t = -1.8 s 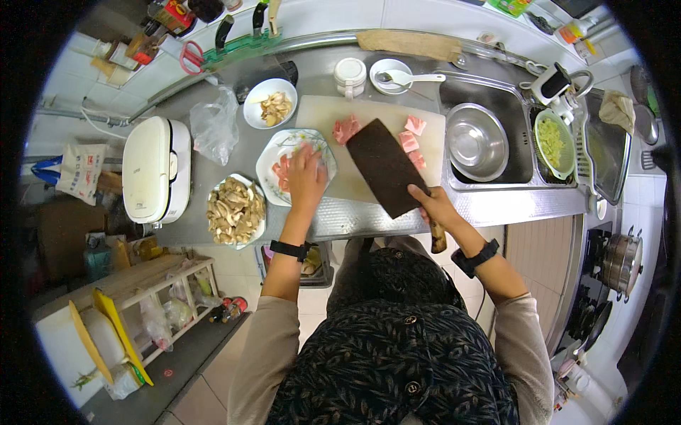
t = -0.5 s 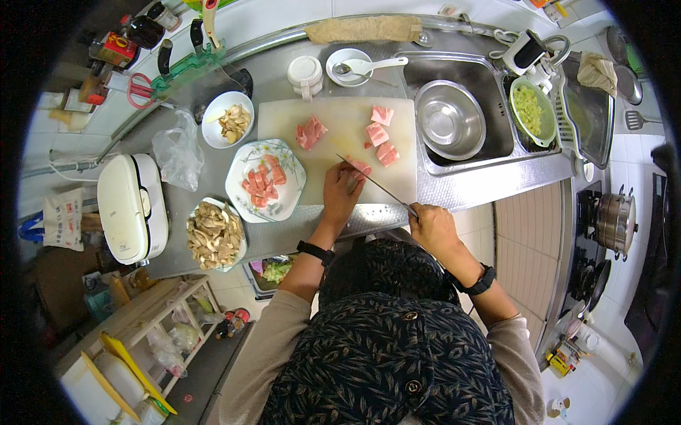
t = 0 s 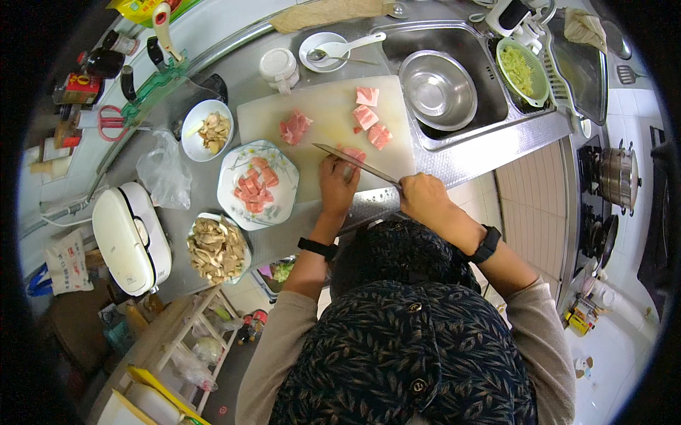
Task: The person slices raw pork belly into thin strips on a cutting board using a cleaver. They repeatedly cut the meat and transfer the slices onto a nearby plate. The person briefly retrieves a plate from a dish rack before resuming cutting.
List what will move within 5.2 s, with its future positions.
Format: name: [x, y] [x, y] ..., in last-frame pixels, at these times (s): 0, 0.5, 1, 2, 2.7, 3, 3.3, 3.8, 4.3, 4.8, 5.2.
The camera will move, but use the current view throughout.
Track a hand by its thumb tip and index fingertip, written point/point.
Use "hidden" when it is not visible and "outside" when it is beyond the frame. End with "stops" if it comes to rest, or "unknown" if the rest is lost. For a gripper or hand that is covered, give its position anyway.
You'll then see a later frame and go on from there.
cleaver with dark blade: [368, 169] [357, 150] [421, 192] [341, 192] [433, 153] [418, 153] [399, 170] [385, 177] [374, 166] [385, 166] [420, 173]
small lean pork piece: [350, 156] [348, 166] [356, 156] [262, 171] hidden hidden hidden hidden hidden hidden hidden
pink pork chunk: [380, 136] [380, 136] [380, 136] [380, 136] [380, 136] [379, 136] [358, 159] [357, 160] [355, 164] [353, 164] [357, 159]
left hand: [359, 168]/[352, 156] [356, 168]/[349, 159] [360, 163]/[350, 141] [298, 170]/[293, 158] [363, 156]/[354, 139] [374, 147]/[367, 130] [359, 162]/[351, 148] [357, 167]/[350, 158] [359, 168]/[352, 158] [356, 166]/[349, 157] [358, 167]/[352, 148]
right hand: [406, 192]/[410, 193] [386, 169]/[394, 172] [438, 203]/[454, 223] [354, 195]/[375, 202] [444, 172]/[456, 195] [436, 178]/[446, 188] [422, 192]/[432, 199] [410, 199]/[420, 204] [395, 187]/[409, 195] [405, 185]/[419, 191] [430, 189]/[444, 205]

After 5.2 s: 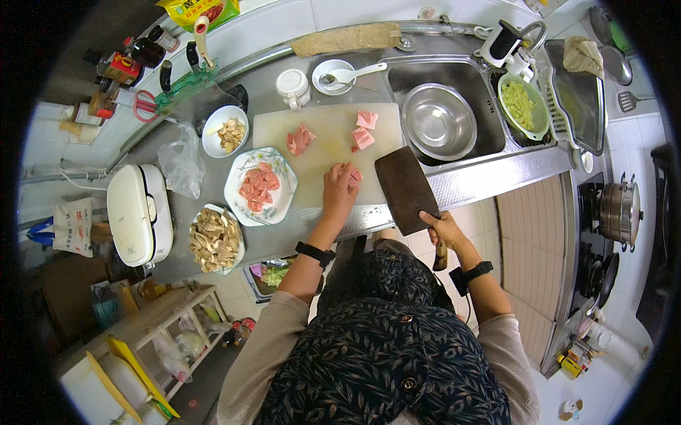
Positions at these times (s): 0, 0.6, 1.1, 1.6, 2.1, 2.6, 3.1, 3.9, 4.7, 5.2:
cleaver with dark blade: [411, 195] [342, 191] [334, 175] [426, 181] [406, 171] [415, 159] [426, 177] [402, 180] [396, 181] [394, 180]
pink pork chunk: [352, 175] [295, 179] [258, 180] hidden hidden hidden hidden hidden hidden hidden
fatty pork belly chunk: [363, 138] [363, 138] [363, 138] [363, 138] [363, 138] [363, 138] [358, 143] [354, 170] [364, 175] [364, 174]
left hand: [355, 186]/[351, 167] [309, 182]/[293, 168] [265, 182]/[255, 171] [355, 158]/[350, 146] [329, 163]/[326, 160] [311, 172]/[305, 156] [366, 146]/[352, 138] [354, 180]/[352, 161] [364, 193]/[354, 165] [361, 190]/[354, 167]
right hand: [419, 211]/[432, 228] [358, 204]/[380, 217] [353, 190]/[370, 200] [432, 203]/[437, 221] [421, 191]/[433, 208] [426, 181]/[433, 198] [435, 201]/[439, 216] [420, 209]/[425, 210] [415, 213]/[415, 213] [415, 212]/[415, 212]

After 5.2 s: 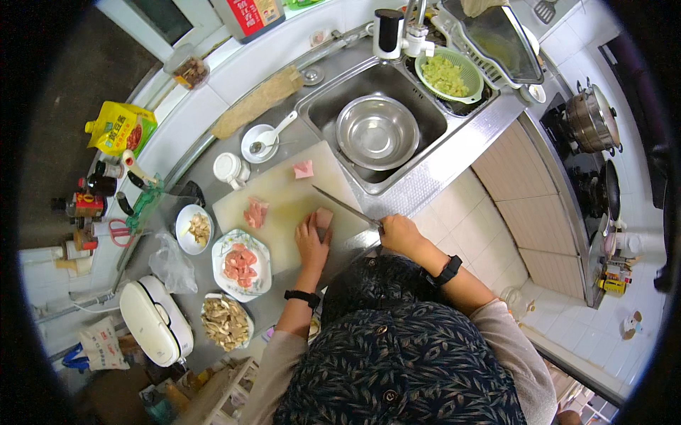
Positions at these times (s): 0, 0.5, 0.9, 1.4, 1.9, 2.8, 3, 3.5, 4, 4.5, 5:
cleaver with dark blade: [353, 210] [351, 214] [348, 226] [350, 227] [347, 224] [340, 225] [347, 227] [318, 212] [336, 223] [330, 219] [326, 208]
left hand: [330, 230]/[315, 213] [333, 227]/[317, 212] [333, 228]/[330, 214] stops
right hand: [385, 231]/[386, 230] [383, 233]/[382, 230] [387, 245]/[383, 237] [388, 248]/[387, 243] [382, 245]/[380, 241] [380, 245]/[379, 239] [387, 246]/[385, 243] [353, 230]/[356, 230] [375, 241]/[372, 238] [368, 238]/[371, 237] [360, 227]/[363, 227]

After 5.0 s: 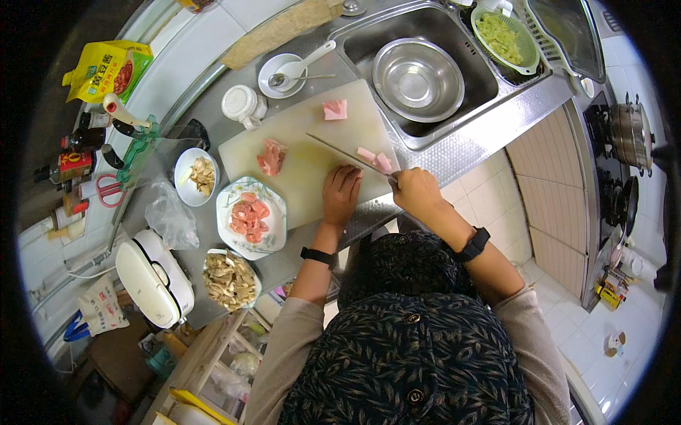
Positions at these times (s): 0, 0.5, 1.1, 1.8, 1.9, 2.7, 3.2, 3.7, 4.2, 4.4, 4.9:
cleaver with dark blade: [356, 158] [372, 182] [356, 160] [358, 149] [355, 152] [338, 166] [361, 176] [351, 148] [372, 185] [371, 182] [347, 161]
right hand: [394, 186]/[396, 185] [413, 211]/[414, 209] [394, 184]/[396, 182] [388, 177]/[392, 181] [389, 178]/[394, 181] [380, 192]/[383, 189] [400, 203]/[401, 201] [386, 181]/[387, 175] [415, 217]/[417, 215] [415, 211]/[419, 211] [382, 184]/[387, 182]

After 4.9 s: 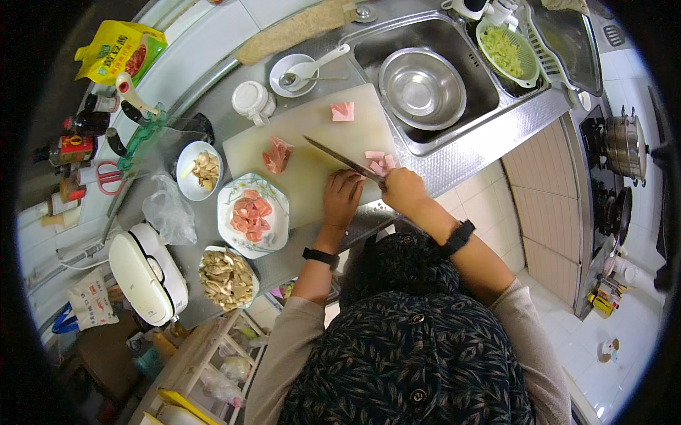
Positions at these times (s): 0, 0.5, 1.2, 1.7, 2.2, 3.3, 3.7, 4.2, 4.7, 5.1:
cleaver with dark blade: [351, 164] [364, 180] [369, 186] [362, 179] [346, 164] [351, 153] [374, 189] [380, 192] [364, 180] [351, 176]
right hand: [385, 187]/[390, 185] [401, 208]/[406, 207] [406, 216]/[413, 216] [403, 208]/[406, 204] [381, 190]/[387, 188] [380, 182]/[384, 180] [413, 220]/[417, 219] [421, 219]/[424, 219] [402, 207]/[408, 207] [386, 207]/[392, 201]

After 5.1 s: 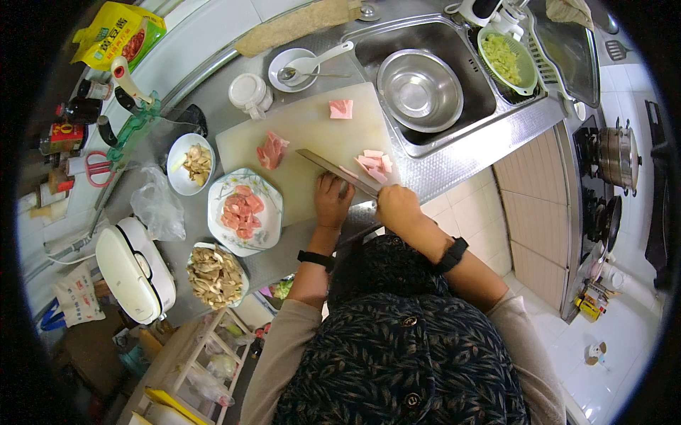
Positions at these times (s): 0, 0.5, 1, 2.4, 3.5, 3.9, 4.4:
cleaver with dark blade: [346, 175] [380, 188] [375, 191] [377, 188] [346, 170] [380, 189] [391, 189]
right hand: [379, 207]/[386, 202] [408, 218]/[416, 220] [406, 222]/[415, 221] [408, 215]/[417, 217] [379, 199]/[385, 195] [407, 219]/[414, 213] [417, 218]/[425, 218]

